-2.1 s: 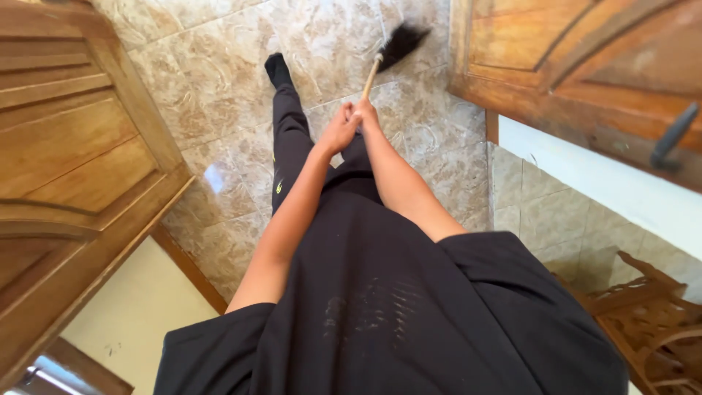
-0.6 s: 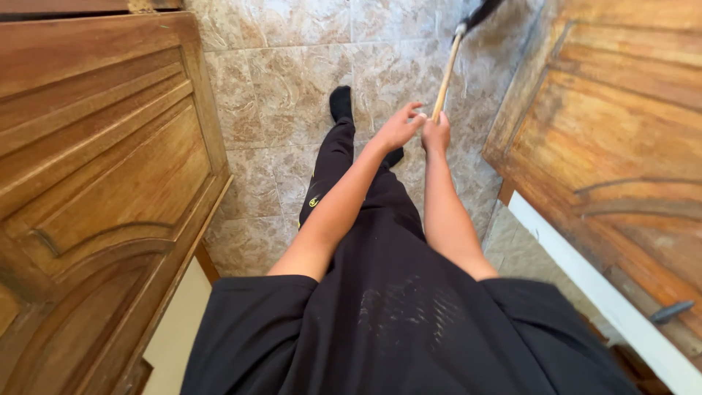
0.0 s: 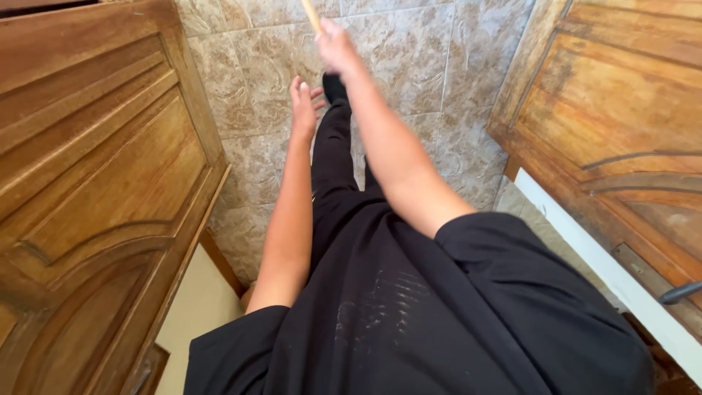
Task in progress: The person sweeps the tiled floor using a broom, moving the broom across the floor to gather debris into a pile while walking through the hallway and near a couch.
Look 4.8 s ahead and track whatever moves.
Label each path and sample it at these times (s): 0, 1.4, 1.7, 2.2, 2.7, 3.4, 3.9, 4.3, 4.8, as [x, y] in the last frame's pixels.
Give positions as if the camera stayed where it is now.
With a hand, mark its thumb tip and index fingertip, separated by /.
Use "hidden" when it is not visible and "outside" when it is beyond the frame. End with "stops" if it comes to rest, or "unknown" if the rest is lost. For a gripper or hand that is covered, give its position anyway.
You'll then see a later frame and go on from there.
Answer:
wooden-handled broom with black bristles: [310, 11] outside outside [479, 52] outside outside outside outside outside
left hand: [305, 84]/[299, 76] [375, 73]/[366, 65] [399, 88]/[397, 79] [411, 91]/[401, 73] [356, 47]/[344, 44] [490, 31]/[479, 19] outside outside outside
right hand: [317, 34]/[318, 18] [392, 39]/[397, 27] [413, 63]/[419, 48] [443, 85]/[447, 84] [361, 37]/[365, 24] [523, 24]/[525, 22] outside outside outside

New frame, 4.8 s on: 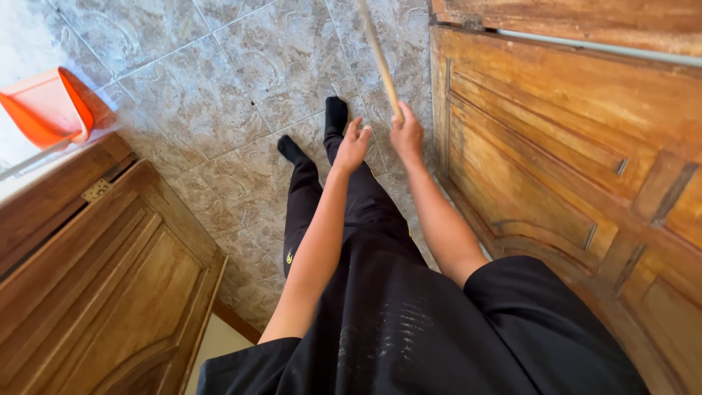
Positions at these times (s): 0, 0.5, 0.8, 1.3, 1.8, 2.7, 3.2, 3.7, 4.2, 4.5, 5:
wooden-handled broom with black bristles: [374, 46] [286, 76] [245, 39] [345, 24] outside outside outside outside outside outside outside
left hand: [367, 129]/[358, 117] [326, 132]/[313, 130] [329, 124]/[329, 118] [378, 111]/[372, 103] [396, 58]/[386, 50] [376, 57]/[371, 69] [404, 65]/[397, 56] outside [438, 1]/outside [428, 22]/[415, 15] [419, 53]/[404, 44]
right hand: [394, 116]/[400, 101] [315, 132]/[317, 122] [318, 127]/[325, 107] [375, 112]/[368, 114] [402, 7]/[401, 5] [382, 27]/[376, 15] [434, 39]/[435, 22] outside outside [458, 13]/[457, 10] [459, 62]/[450, 59]

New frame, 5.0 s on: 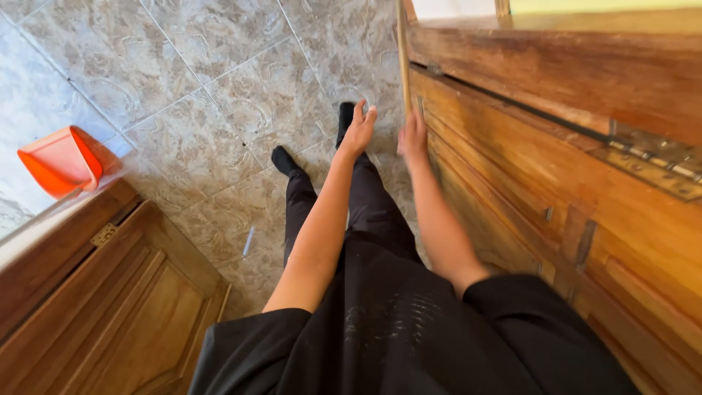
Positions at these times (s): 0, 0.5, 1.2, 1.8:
wooden-handled broom with black bristles: [404, 55] [392, 52] [375, 74] [205, 133]
left hand: [373, 110]/[362, 100] [366, 115]/[358, 106] [317, 132]/[311, 119] [276, 163]/[253, 159]
right hand: [410, 115]/[404, 111] [402, 73]/[400, 64] [387, 111]/[389, 113] [261, 168]/[267, 165]

